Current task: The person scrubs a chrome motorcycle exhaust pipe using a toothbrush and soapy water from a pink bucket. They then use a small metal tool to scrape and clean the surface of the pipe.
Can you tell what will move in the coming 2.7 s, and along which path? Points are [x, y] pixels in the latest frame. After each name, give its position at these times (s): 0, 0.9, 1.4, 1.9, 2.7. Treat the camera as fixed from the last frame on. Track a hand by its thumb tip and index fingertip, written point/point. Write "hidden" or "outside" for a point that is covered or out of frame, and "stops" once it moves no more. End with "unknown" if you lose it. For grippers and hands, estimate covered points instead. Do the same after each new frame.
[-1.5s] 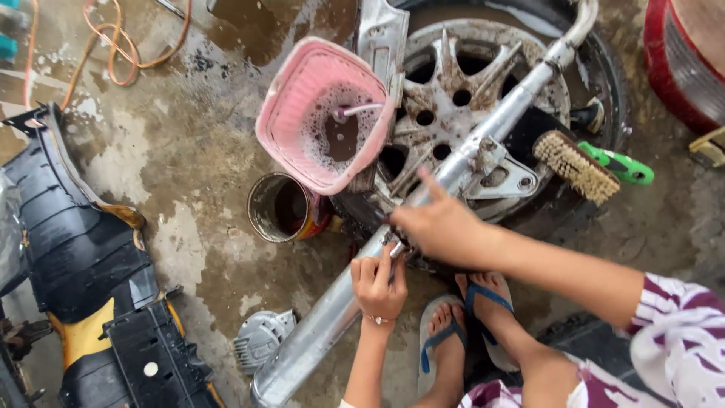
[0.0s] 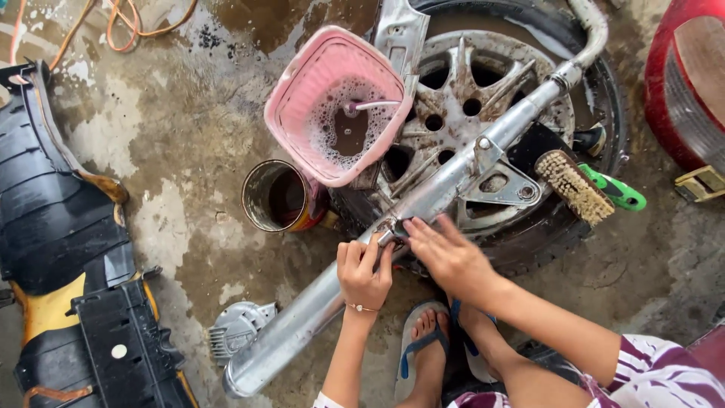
small dark scrubbing tool: hidden [412, 229] [424, 194] [435, 188] [407, 212]
left hand: [389, 242]/[380, 235] [387, 241]/[377, 234] [390, 244]/[380, 238] [401, 260]/[395, 255] [398, 263]/[394, 253]
right hand: [420, 250]/[409, 239] [428, 246]/[414, 237] [441, 214]/[424, 198] [459, 202]/[439, 188] [438, 218]/[413, 211]

